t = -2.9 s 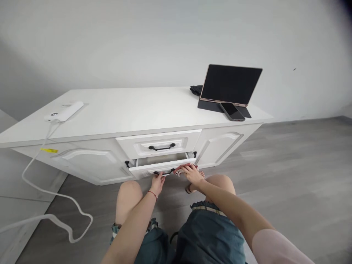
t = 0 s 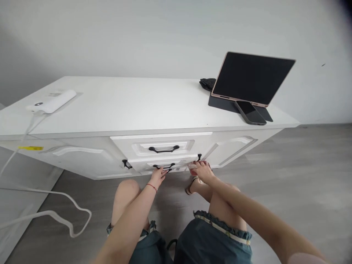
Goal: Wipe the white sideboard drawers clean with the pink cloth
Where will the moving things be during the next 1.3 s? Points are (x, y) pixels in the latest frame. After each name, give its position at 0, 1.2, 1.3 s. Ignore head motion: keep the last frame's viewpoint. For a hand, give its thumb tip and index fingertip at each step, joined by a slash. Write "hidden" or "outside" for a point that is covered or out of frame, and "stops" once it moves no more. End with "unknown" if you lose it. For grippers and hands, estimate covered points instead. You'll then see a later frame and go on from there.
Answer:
pink patterned cloth: (195, 168) (182, 242) (183, 260)
white drawer with black handle: (163, 164) (166, 180) (166, 180)
left hand: (164, 167)/(162, 168) (176, 255)/(169, 230) outside/(169, 239)
right hand: (196, 171)/(190, 171) (190, 233)/(183, 224) (196, 231)/(184, 218)

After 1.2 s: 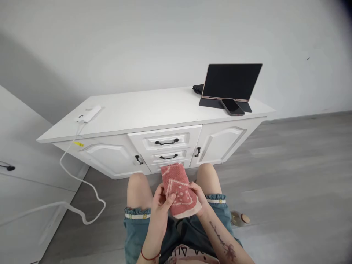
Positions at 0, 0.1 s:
pink patterned cloth: (179, 191) (179, 198)

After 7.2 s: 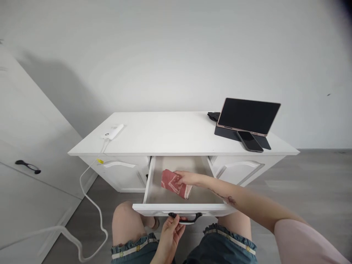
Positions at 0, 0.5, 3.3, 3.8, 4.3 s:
pink patterned cloth: (175, 184) (161, 194) (188, 162) (190, 186) (192, 189)
right hand: (177, 185)/(170, 179) (169, 202)/(158, 198) (195, 169)/(187, 160) (201, 190)/(188, 183) (203, 186)/(189, 180)

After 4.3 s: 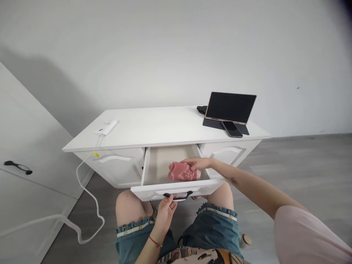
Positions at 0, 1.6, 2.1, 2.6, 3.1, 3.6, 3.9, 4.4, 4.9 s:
pink patterned cloth: (183, 172) hidden (204, 192) (177, 199) (143, 208) (180, 188) (212, 187) (210, 192) (199, 203)
white drawer with black handle: (178, 192) (177, 190) (177, 192) (178, 190) (178, 190) (176, 189) (177, 190) (176, 177) (173, 157)
left hand: (172, 195)/(171, 200) (167, 203)/(170, 197) (176, 207)/(171, 199) (173, 208)/(171, 200) (133, 219)/(132, 221) (175, 196)/(175, 194) (177, 194)/(175, 194) (175, 180)/(174, 181) (173, 161)/(171, 162)

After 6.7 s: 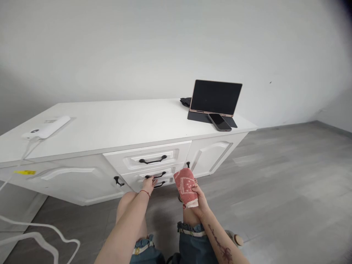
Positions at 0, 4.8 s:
pink patterned cloth: (186, 187) (166, 198)
white drawer with black handle: (155, 174) (160, 216)
left hand: (155, 175)/(152, 174) (160, 219)/(155, 219)
right hand: (191, 188)/(191, 187) (171, 192)/(167, 193)

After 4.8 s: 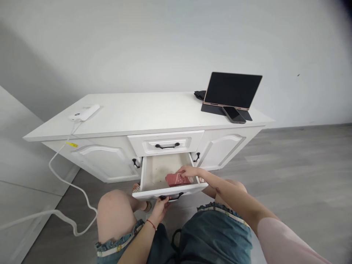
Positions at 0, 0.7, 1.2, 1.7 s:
pink patterned cloth: (177, 179) (178, 175) (167, 178) (157, 181)
white drawer with black handle: (171, 194) (169, 183) (169, 180) (169, 176)
left hand: (171, 196)/(166, 196) (167, 186)/(164, 190) unknown
right hand: (182, 174)/(178, 175) (180, 187)/(179, 173) unknown

